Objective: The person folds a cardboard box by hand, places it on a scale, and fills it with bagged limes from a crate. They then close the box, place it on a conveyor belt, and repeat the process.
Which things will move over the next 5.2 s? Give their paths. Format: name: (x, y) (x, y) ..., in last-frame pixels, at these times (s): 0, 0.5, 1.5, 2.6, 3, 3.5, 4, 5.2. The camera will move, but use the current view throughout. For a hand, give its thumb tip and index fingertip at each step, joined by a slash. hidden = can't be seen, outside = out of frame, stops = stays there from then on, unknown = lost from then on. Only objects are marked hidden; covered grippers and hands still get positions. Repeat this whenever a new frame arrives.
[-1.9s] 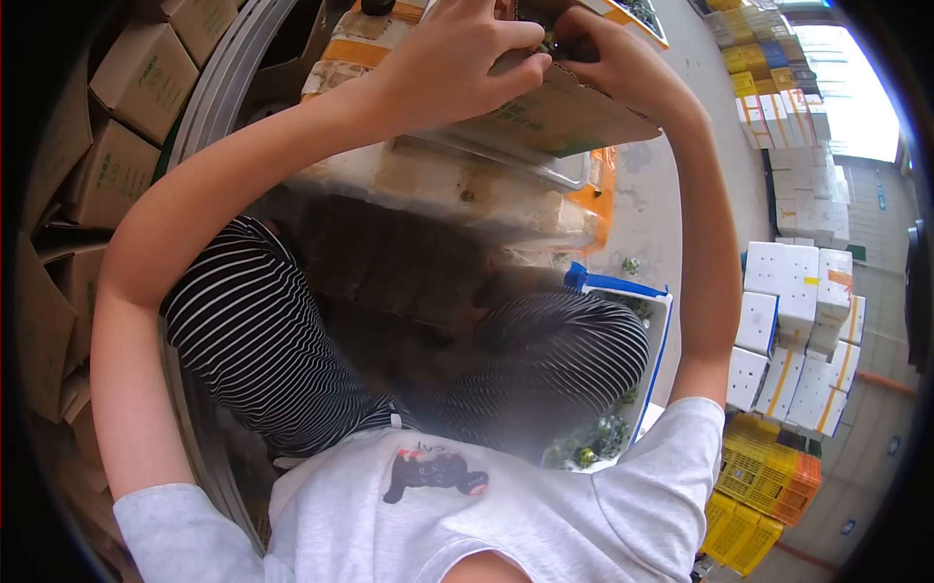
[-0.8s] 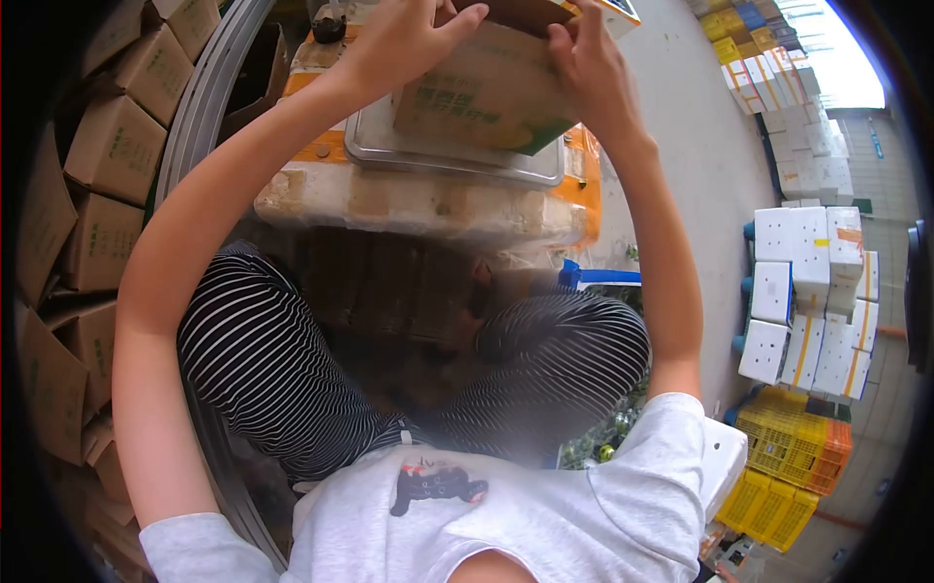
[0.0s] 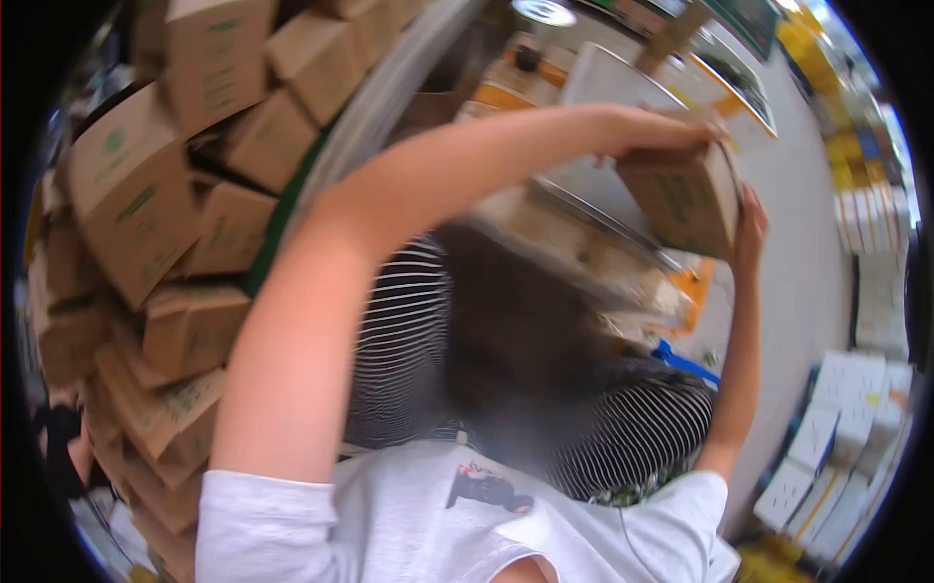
brown cardboard box with green print: (683, 192) (674, 121) (129, 469) hidden hidden hidden hidden (132, 481)
brown cardboard box with green print: hidden hidden hidden (469, 343) (468, 350) (501, 402) (570, 346) (673, 186)
left hand: (724, 141)/(672, 135) (681, 46)/(584, 36) (105, 455)/(93, 479) (480, 350)/(480, 352) (476, 357)/(481, 367) (452, 394)/(470, 410) (518, 379)/(522, 386) (700, 168)/(717, 174)
right hand: (748, 192)/(734, 182) (720, 270)/(728, 265) (707, 295)/(709, 294) (708, 297)/(705, 297) (706, 293)/(704, 293) (705, 293)/(704, 291) (745, 247)/(746, 231) (772, 168)/(772, 147)

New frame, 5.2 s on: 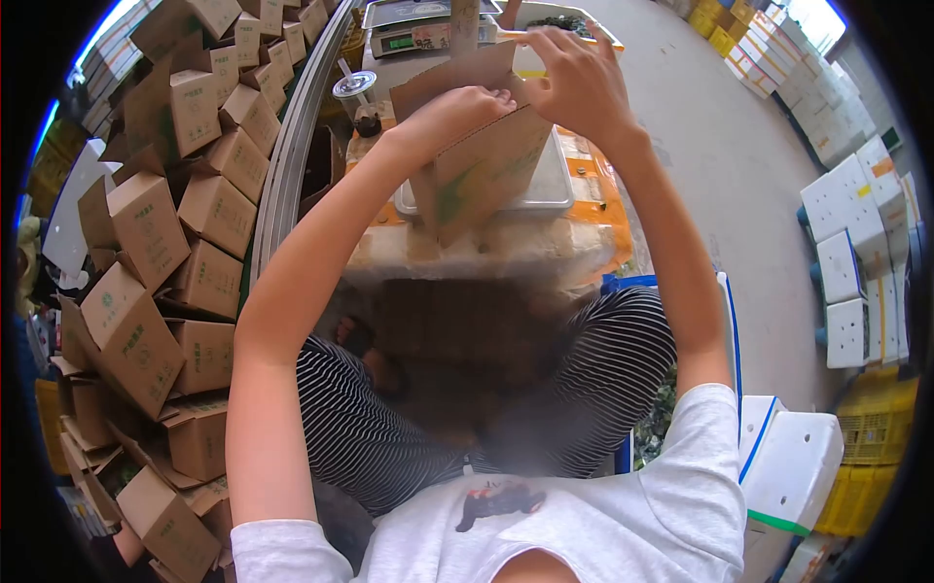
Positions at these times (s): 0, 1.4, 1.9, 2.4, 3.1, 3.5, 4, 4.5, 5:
brown cardboard box with green print: (474, 146) (511, 150) (489, 148) (456, 131) (454, 138) (456, 135) (453, 138) (449, 135) (444, 135)
bunch of bagged limes: hidden hidden hidden hidden hidden hidden (674, 304) (671, 308) (657, 318)
left hand: (494, 117)/(514, 110) (459, 202)/(492, 160) (435, 142)/(425, 96) (407, 132)/(409, 95) (415, 130)/(400, 77) (420, 131)/(404, 82) (417, 132)/(403, 84) (417, 122)/(402, 76) (418, 123)/(402, 76)
right hand: (526, 69)/(521, 54) (512, 59)/(511, 64) (595, 119)/(601, 102) (693, 309)/(712, 297) (678, 302)/(697, 293) (679, 298)/(693, 295) (661, 305)/(682, 300) (653, 319)/(679, 298) (645, 327)/(662, 310)

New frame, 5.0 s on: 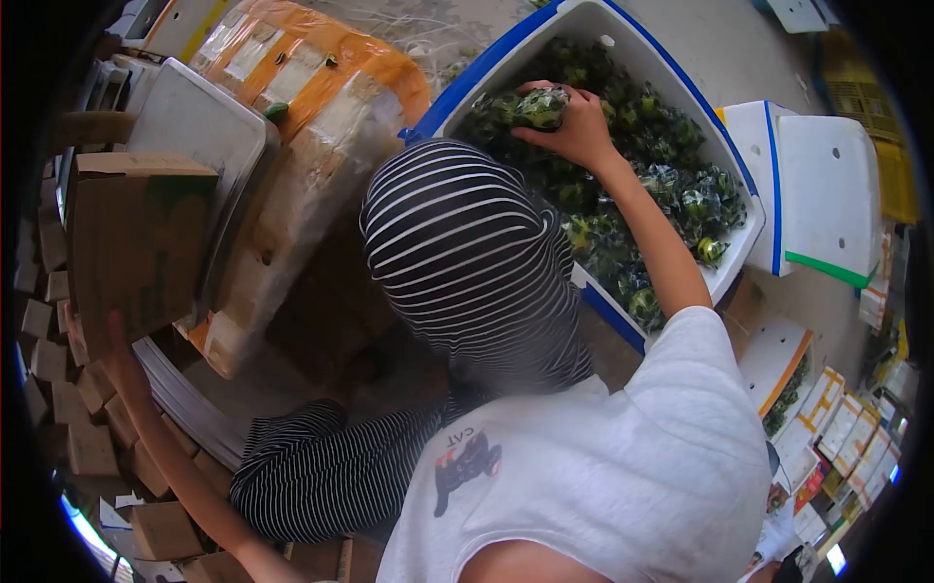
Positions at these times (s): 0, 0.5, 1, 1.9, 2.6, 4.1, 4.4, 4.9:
brown cardboard box with green print: (139, 245) (134, 243) (120, 269) (130, 264) (146, 252) (104, 296) (101, 302) (103, 308)
bunch of bagged limes: (525, 109) (521, 105) outside hidden hidden hidden hidden hidden
bunch of bagged limes: hidden hidden hidden hidden (645, 168) (76, 252) (76, 252) hidden
left hand: (109, 304)/(74, 298) (108, 305)/(76, 296) (137, 307)/(72, 301) (133, 290)/(77, 291) (124, 299)/(76, 301) (137, 314)/(69, 318) (116, 310)/(58, 311) (116, 311)/(68, 309)
right hand: (518, 133)/(524, 94) (524, 115)/(519, 78) outside outside (630, 189)/(645, 142) (663, 160)/(693, 139) (672, 204)/(683, 186) (56, 298)/(45, 250)

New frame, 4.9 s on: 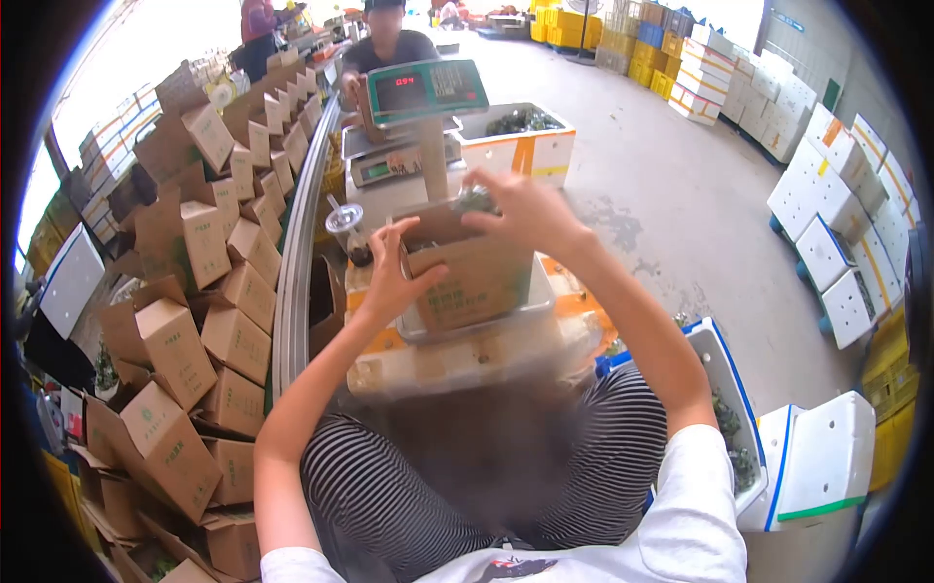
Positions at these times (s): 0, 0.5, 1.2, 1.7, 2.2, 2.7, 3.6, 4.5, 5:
brown cardboard box with green print: (467, 265) (464, 263) (461, 266) (461, 266) (458, 264) (461, 266) (466, 284) stops
bagged lime: (476, 201) (471, 234) (471, 234) (471, 234) (471, 234) hidden hidden hidden hidden
white foam box with blue tape: hidden hidden hidden hidden hidden hidden hidden (257, 7) outside
left hand: (446, 273)/(417, 220) (441, 274)/(412, 218) (420, 269)/(385, 209) (420, 273)/(391, 225) (421, 258)/(416, 234) (425, 237)/(393, 201) (439, 268)/(416, 234) (441, 268)/(425, 263) (425, 254)/(430, 256)
right hand: (480, 224)/(486, 198) (689, 428)/(714, 390) (699, 350)/(697, 355) (589, 252)/(582, 244) (482, 215)/(498, 195) (456, 219)/(461, 185) (479, 233)/(488, 241) outside unknown

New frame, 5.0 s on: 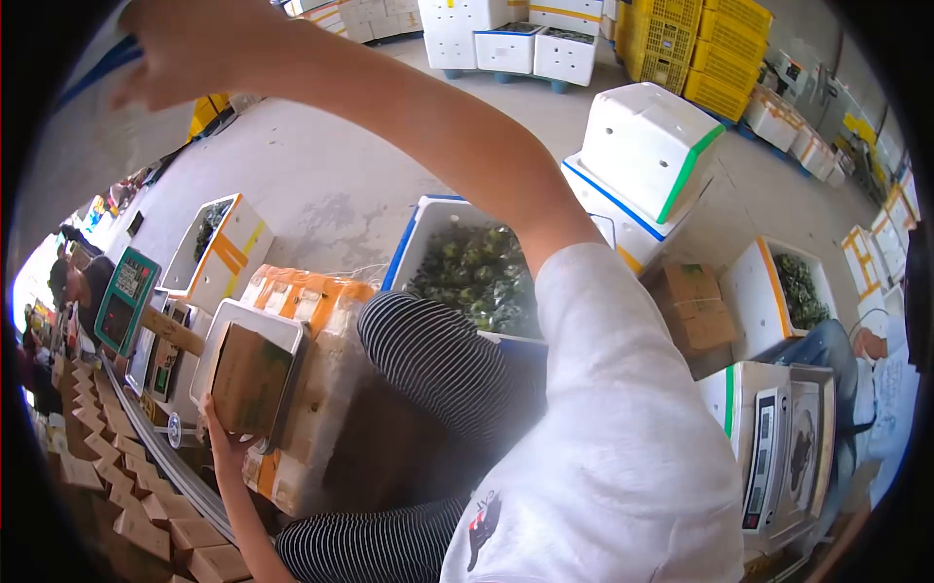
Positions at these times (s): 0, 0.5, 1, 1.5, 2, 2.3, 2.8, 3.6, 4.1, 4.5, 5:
brown cardboard box with green print: (248, 382) (250, 383) (248, 387) (242, 388) (247, 387) (247, 381) (253, 381) (207, 406) hidden hidden hidden
white foam box with blue tape: (102, 124) (564, 42) (656, 103) (665, 109) (635, 144) (533, 179) stops
left hand: (204, 399)/(219, 394) (201, 401)/(220, 395) (199, 401)/(212, 396) (195, 402)/(211, 399) (199, 398)/(223, 396) (204, 395)/(224, 399) (213, 388)/(218, 405) (180, 435)/(183, 446) unknown
right hand: (125, 90)/(147, 38) (678, 51)/(658, 30) (719, 169)/(705, 151) (709, 175)/(696, 159) (659, 221)/(669, 211) (443, 204)/(434, 189) (214, 359)/(218, 351) (218, 300)/(212, 299) (292, 428)/(284, 438) (304, 435)/(298, 446) (307, 442)/(302, 452)

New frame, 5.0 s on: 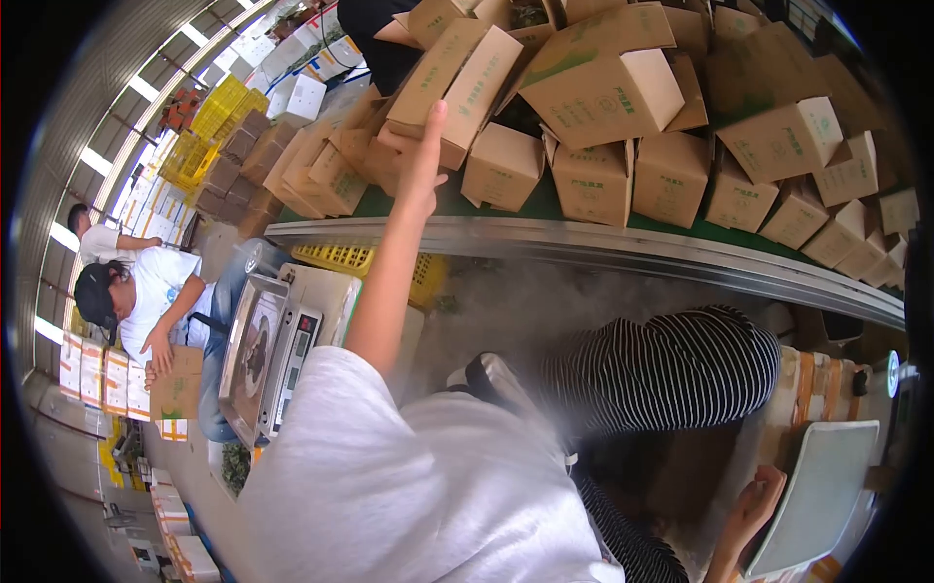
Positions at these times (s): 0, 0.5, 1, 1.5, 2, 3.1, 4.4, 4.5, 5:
brown cardboard box with green print: (452, 87) (459, 94) (450, 145) (450, 145) hidden hidden hidden hidden hidden
brown cardboard box with green print: hidden hidden hidden hidden hidden (808, 511) (837, 492) (839, 491) (829, 496)
left hand: (442, 108)/(402, 123) (404, 104)/(430, 118) (397, 168)/(433, 201) (572, 387)/(539, 405) (668, 449)/(647, 446) (821, 501)/(813, 487) unknown
right hand: (754, 488)/(761, 474) (755, 489)/(760, 476) (751, 483)/(754, 471) (733, 493)/(739, 475) (693, 507)/(699, 494) (849, 488)/(827, 510) unknown

